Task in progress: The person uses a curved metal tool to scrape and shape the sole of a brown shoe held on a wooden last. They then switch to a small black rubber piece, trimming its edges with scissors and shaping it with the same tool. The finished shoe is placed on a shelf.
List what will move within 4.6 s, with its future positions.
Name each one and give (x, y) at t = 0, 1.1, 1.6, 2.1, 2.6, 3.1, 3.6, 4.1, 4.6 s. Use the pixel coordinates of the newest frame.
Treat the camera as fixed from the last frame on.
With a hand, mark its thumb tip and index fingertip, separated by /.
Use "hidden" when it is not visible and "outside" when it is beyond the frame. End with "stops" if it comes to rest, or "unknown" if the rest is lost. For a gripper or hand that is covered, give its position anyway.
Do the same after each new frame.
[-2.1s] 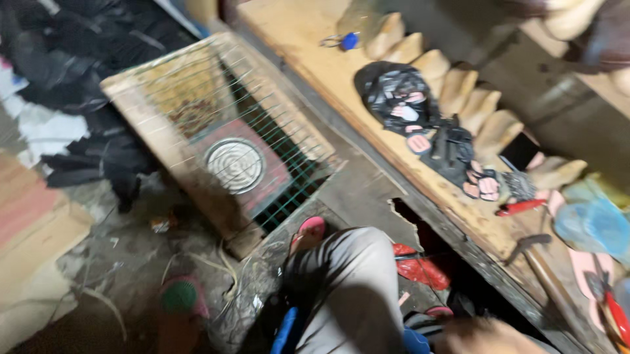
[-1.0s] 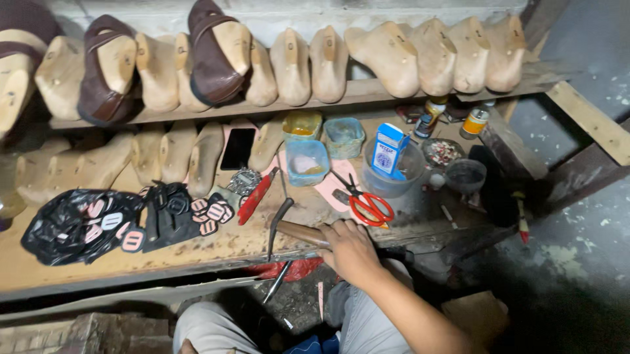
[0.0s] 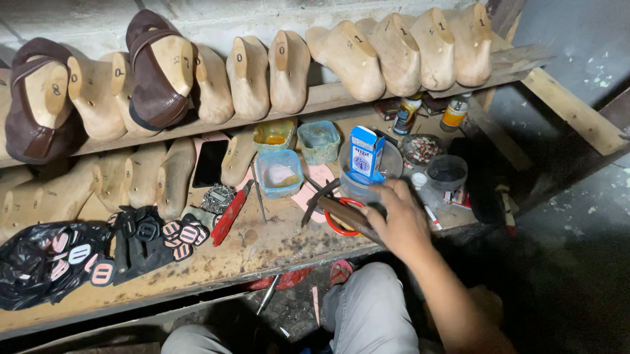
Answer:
cobbler's hammer with curved metal head and wooden handle: (345, 213) (325, 207) (333, 200) (326, 201) stops
red-handled scissors: (335, 206) (335, 206) (335, 206) (335, 206) (335, 206) (335, 206) (335, 200) (336, 223) (322, 233)
small black covered buckle piece with pink back: hidden hidden hidden (205, 308) outside (195, 349) (197, 346) (197, 344) (196, 337)
small yellow-handled knife: (310, 233) (310, 233) (310, 233) (310, 233) (310, 233) (310, 233) (292, 248) (278, 259) (263, 271)
left hand: (212, 343)/(177, 325) (187, 257)/(172, 242) (191, 241)/(184, 228) (207, 312)/(204, 296) outside/(185, 342) (191, 351)/(188, 335) (190, 353)/(186, 336) (191, 352)/(188, 336) (191, 346)/(189, 333)
right hand: (365, 215)/(371, 193) (332, 230)/(329, 199) (340, 219)/(332, 193) (286, 275)/(287, 260) (351, 217)/(350, 192) (343, 208)/(343, 203) (339, 207)/(353, 208) (343, 232)/(344, 229) (307, 262)/(305, 246)

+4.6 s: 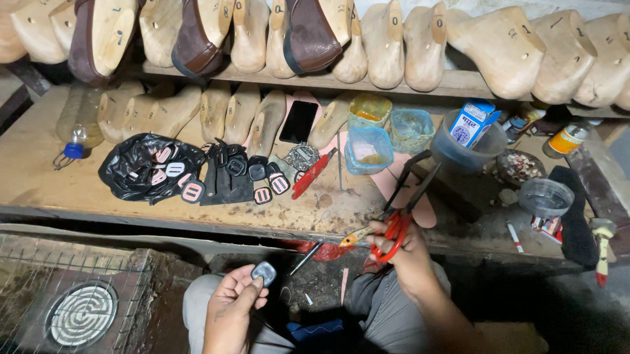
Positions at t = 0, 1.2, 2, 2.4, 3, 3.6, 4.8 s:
red-handled scissors: (402, 218) (308, 314) (299, 311) (296, 308) (300, 308) (303, 307) (295, 308)
small black covered buckle piece with pink back: (263, 274) (251, 250) (255, 259) (254, 258) (257, 266) (256, 265) (257, 252)
left hand: (258, 281)/(256, 269) (243, 256)/(241, 240) (238, 260)/(245, 248) (238, 258)/(244, 249) (241, 263)/(248, 254) (241, 263)/(248, 254) (249, 263)/(254, 251)
right hand: (380, 241)/(380, 226) (320, 336)/(309, 311) (328, 333)/(309, 318) (325, 328)/(307, 312) (323, 327)/(312, 317) (322, 325)/(318, 317) (320, 331)/(306, 320)

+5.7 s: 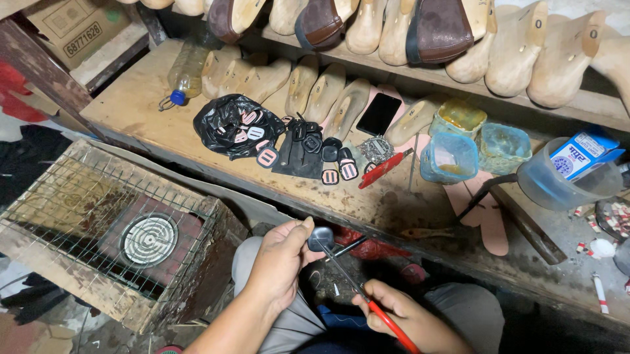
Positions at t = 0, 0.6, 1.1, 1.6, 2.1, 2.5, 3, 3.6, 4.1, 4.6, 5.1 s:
small black covered buckle piece with pink back: (320, 239) (320, 243) (321, 243) (318, 243) (319, 226) (323, 235) (324, 241) (324, 242) (323, 241) (323, 235) (320, 242)
left hand: (310, 220)/(320, 232) (312, 224)/(315, 243) (311, 225)/(315, 243) (311, 226)/(310, 249) (313, 232)/(312, 232) (309, 230)/(318, 231) (313, 235)/(320, 238) (312, 237)/(320, 240) (313, 237)/(318, 242) (318, 239)/(323, 231) (310, 229)/(319, 236)
right hand: (365, 321)/(355, 304) (367, 319)/(357, 314) (365, 320)/(360, 315) (360, 322)/(363, 322) (369, 327)/(353, 310) (365, 321)/(353, 309) (370, 320)/(360, 309) (366, 317)/(364, 315) (361, 324)/(376, 321) (366, 324)/(354, 308) (371, 322)/(363, 305)

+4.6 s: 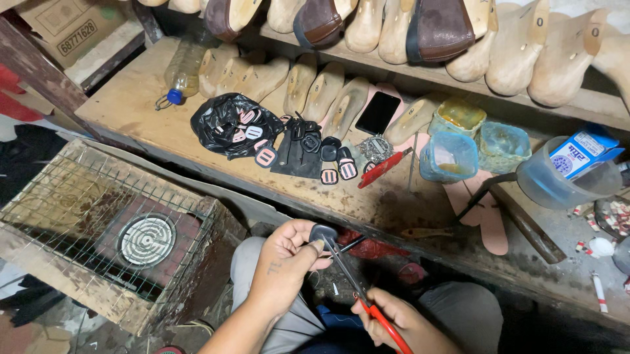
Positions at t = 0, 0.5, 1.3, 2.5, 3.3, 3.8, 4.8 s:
red-handled scissors: (365, 300) (370, 300) (363, 301) (409, 178) (412, 183) stops
small black covered buckle piece with pink back: (323, 237) (319, 245) (320, 244) (311, 244) (341, 259) (345, 266) (347, 257)
left hand: (317, 241)/(322, 233) (309, 231)/(319, 238) (308, 232)/(319, 241) (308, 250)/(311, 237) (341, 270)/(343, 254) (342, 274)/(344, 253) (334, 261)/(342, 257)
right hand: (366, 328)/(354, 311) (371, 326)/(362, 308) (360, 324)/(372, 319) (415, 196)/(419, 185) (349, 261)/(344, 242) (354, 282)/(345, 262) (366, 261)/(363, 249)

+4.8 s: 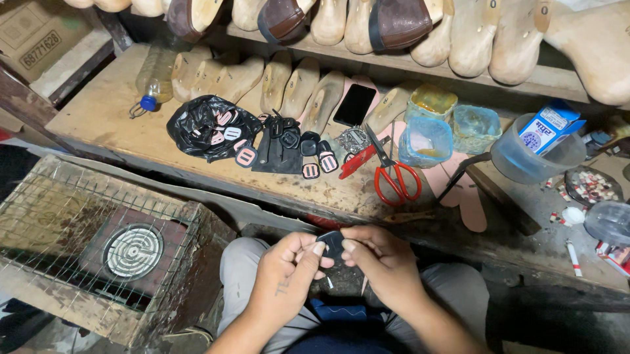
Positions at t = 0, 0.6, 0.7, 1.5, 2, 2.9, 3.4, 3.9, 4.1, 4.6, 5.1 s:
cobbler's hammer with curved metal head and wooden handle: (494, 192) (494, 192) (494, 192) (494, 192) (494, 192) (490, 187) (472, 169) (360, 201) (346, 199) (341, 200) (338, 202)
small black covered buckle piece with pink back: (331, 245) (332, 249) (326, 248) (330, 253) (325, 245) (312, 209) (320, 198) (320, 196) (317, 197) stops
left hand: (318, 249)/(326, 246) (323, 255)/(328, 244) (321, 253)/(323, 235) (329, 256)/(327, 245) (326, 259)/(321, 237) (317, 216)/(312, 207) (322, 207)/(322, 196) (322, 205)/(313, 184) (322, 205)/(311, 183) (320, 205)/(309, 185) (320, 205)/(304, 177)
right hand: (351, 247)/(347, 236) (340, 253)/(342, 243) (342, 254)/(342, 243) (337, 269)/(334, 257) (344, 259)/(346, 234) (488, 194)/(494, 188) (470, 185)/(477, 171) (363, 215)/(364, 186) (355, 215)/(351, 189) (350, 219)/(350, 192) (341, 218)/(341, 192)

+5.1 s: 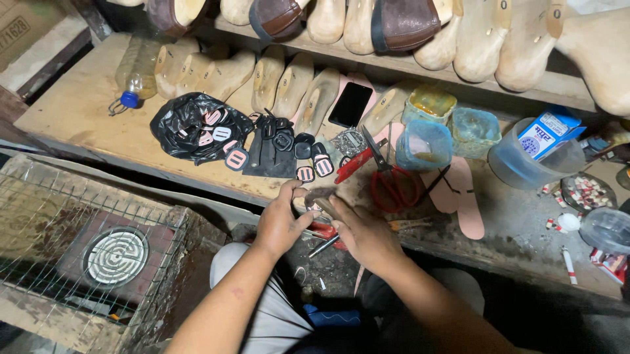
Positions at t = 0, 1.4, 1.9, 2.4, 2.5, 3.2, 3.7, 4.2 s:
cobbler's hammer with curved metal head and wooden handle: (335, 211) (353, 298) (366, 300) (354, 302) (352, 303) (389, 291) (361, 214) (342, 201)
small black covered buckle piece with pink back: (312, 208) (311, 233) (319, 243) (324, 240) (322, 242) (314, 241) (322, 209) (322, 209)
left hand: (315, 213)/(298, 183) (311, 233)/(313, 218) (320, 246)/(325, 236) (314, 241)/(316, 231) (315, 242)/(317, 232) (306, 237)/(309, 226) (315, 223)/(320, 219) (315, 225)/(320, 216)
right hand: (337, 227)/(336, 199) (341, 285)/(339, 271) (342, 290)/(358, 285) (342, 294)/(341, 283) (343, 294)/(341, 284) (353, 285)/(362, 276) (361, 225)/(359, 207) (334, 210)/(333, 196)

